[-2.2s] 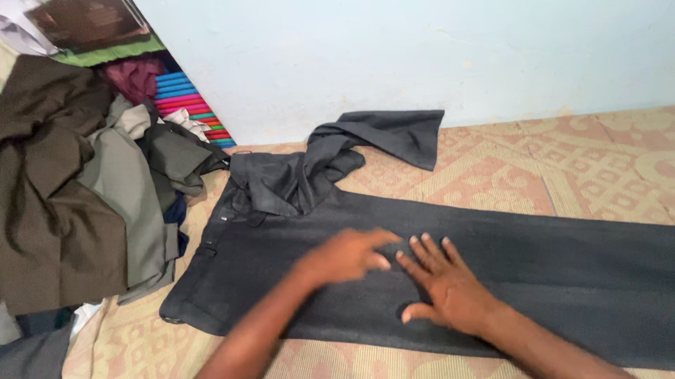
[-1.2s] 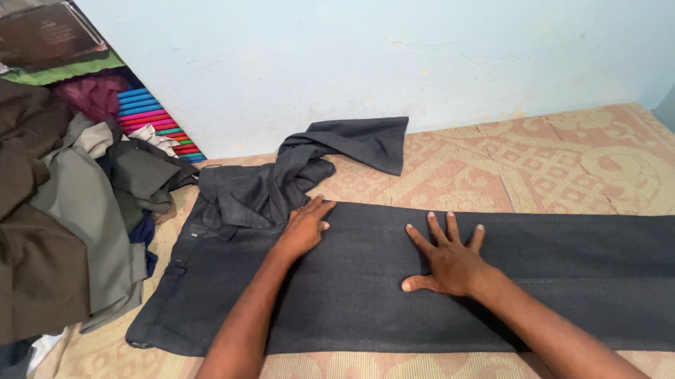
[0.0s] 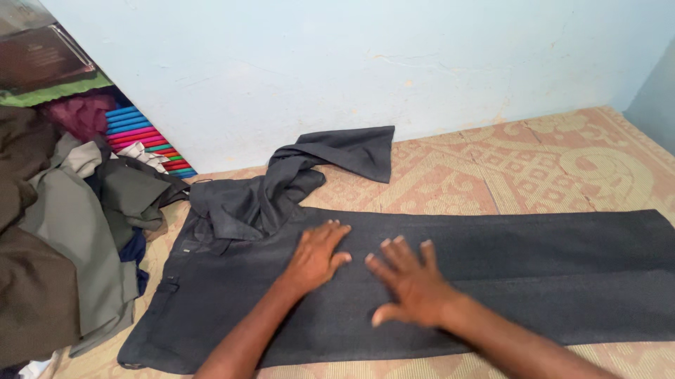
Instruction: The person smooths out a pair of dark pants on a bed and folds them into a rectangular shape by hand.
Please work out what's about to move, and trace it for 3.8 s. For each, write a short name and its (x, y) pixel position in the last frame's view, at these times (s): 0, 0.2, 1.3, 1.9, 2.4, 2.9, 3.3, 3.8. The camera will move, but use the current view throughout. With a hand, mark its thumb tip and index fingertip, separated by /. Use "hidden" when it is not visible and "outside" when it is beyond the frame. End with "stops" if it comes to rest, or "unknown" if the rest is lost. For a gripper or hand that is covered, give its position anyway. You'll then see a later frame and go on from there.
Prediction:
left hand: (343, 251)/(339, 225) (337, 253)/(327, 225) (304, 251)/(307, 236) (296, 219)/(306, 209) (302, 207)/(306, 204) (305, 199)/(308, 198) (326, 255)/(329, 234) (329, 262)/(328, 236)
right hand: (375, 323)/(372, 259) (397, 289)/(402, 233) (402, 283)/(409, 230) outside/(259, 324) outside/(265, 326) outside/(267, 335) (338, 339)/(332, 272) (533, 250)/(532, 204)

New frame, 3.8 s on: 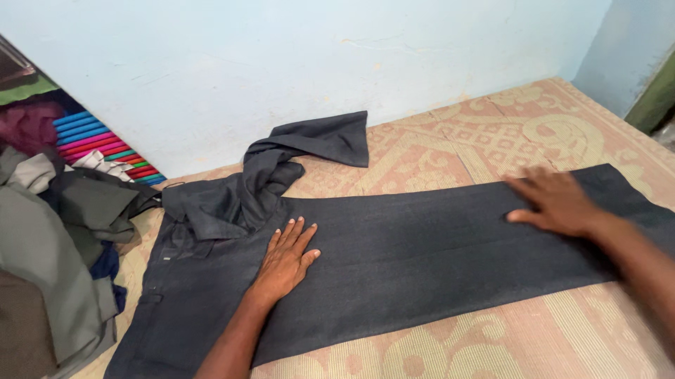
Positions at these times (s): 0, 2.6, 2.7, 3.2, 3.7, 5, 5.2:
left hand: (318, 252)/(313, 226) (179, 285)/(146, 293) (246, 268)/(220, 248) (334, 230)/(321, 206) (332, 228)/(320, 205) (325, 226)/(318, 204) (321, 229)/(318, 206)

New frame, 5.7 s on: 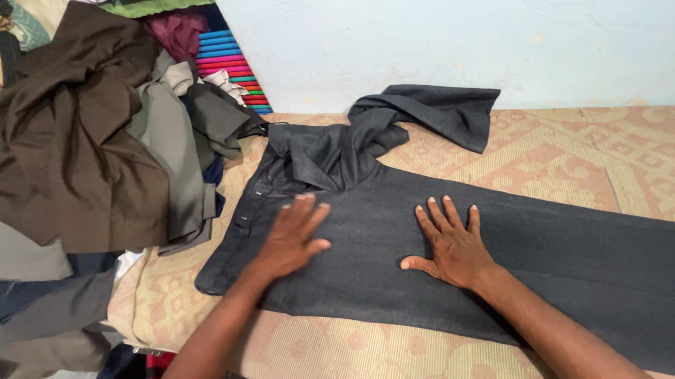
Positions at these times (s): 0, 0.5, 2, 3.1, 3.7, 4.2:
dark gray pants: (447, 251) (445, 250) (433, 248) (425, 242) (433, 236) (431, 235)
left hand: (327, 243)/(324, 206) (291, 220)/(277, 198) (335, 121)/(324, 115) (383, 101)/(365, 91) (431, 98)/(433, 88) (293, 131)/(279, 121)
right hand: (403, 267)/(420, 209) (391, 287)/(406, 225) (446, 230)/(470, 187) (444, 227)/(467, 184) (448, 222)/(484, 169) (514, 162)/(525, 172)

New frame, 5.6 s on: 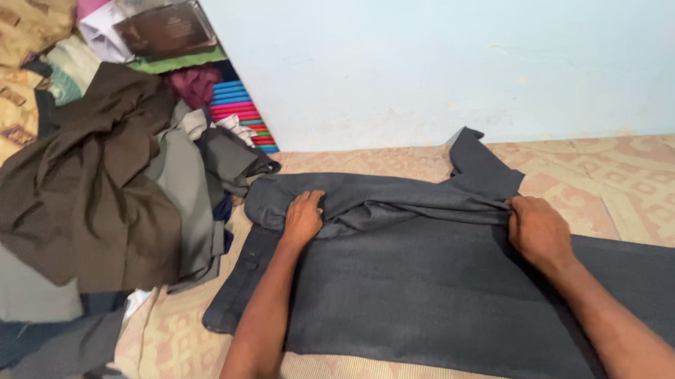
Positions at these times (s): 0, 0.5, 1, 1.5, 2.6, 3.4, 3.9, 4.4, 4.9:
dark gray pants: (438, 280) (438, 275) (442, 274) (434, 266) (431, 271) (433, 276) (443, 273) (441, 282) (438, 281)
left hand: (320, 210)/(322, 194) (320, 203)/(322, 195) (320, 206)/(321, 191) (265, 211)/(249, 196) (238, 205)/(237, 192) (303, 212)/(309, 207) (297, 198)/(292, 191) (391, 286)/(387, 276) (368, 278)/(358, 261)
right hand: (512, 211)/(512, 204) (502, 212)/(507, 209) (512, 198)/(514, 192) (529, 196)/(532, 194) (511, 197)/(516, 196) (498, 208)/(505, 205) (476, 231)/(466, 226) (504, 211)/(498, 208) (622, 197)/(612, 195)

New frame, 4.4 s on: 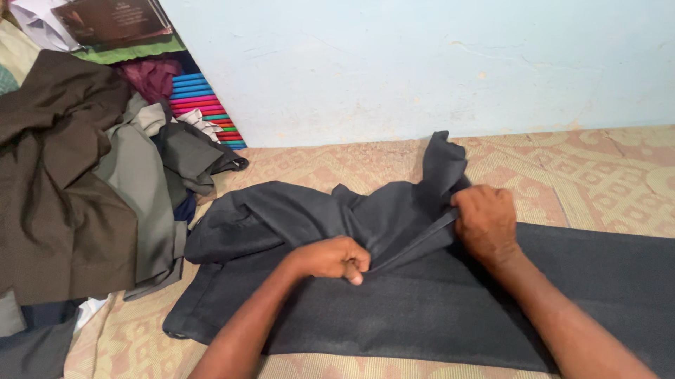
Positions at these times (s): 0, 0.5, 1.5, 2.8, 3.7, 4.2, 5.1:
dark gray pants: (406, 274) (404, 273) (406, 272) (421, 278) (433, 250) (441, 249) (439, 250)
left hand: (359, 280)/(354, 270) (336, 273)/(326, 257) (352, 281)/(334, 263) (307, 235)/(305, 224) (320, 201)/(313, 177) (241, 258)/(205, 257) (307, 242)/(318, 222)
right hand: (464, 203)/(458, 200) (570, 186)/(561, 185) (614, 240)/(621, 218) (658, 253)/outside (664, 230)/outside (658, 221)/outside (613, 247)/(632, 238)

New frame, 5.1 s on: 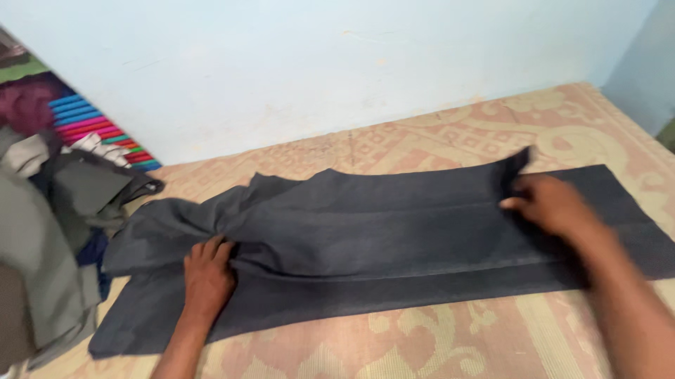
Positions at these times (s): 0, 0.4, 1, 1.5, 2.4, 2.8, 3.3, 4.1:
left hand: (224, 263)/(232, 240) (218, 263)/(226, 245) (239, 283)/(242, 256) (346, 288)/(352, 281) (372, 305)/(381, 295) (376, 308)/(381, 299) (374, 309)/(379, 302) (369, 312)/(396, 308)
right hand: (508, 205)/(522, 193) (531, 181)/(555, 184) (573, 188)/(597, 196) (578, 172)/(592, 178) (638, 206)/(654, 206) (640, 204)/(659, 207) (636, 217)/(657, 209) (463, 309)/(433, 229)

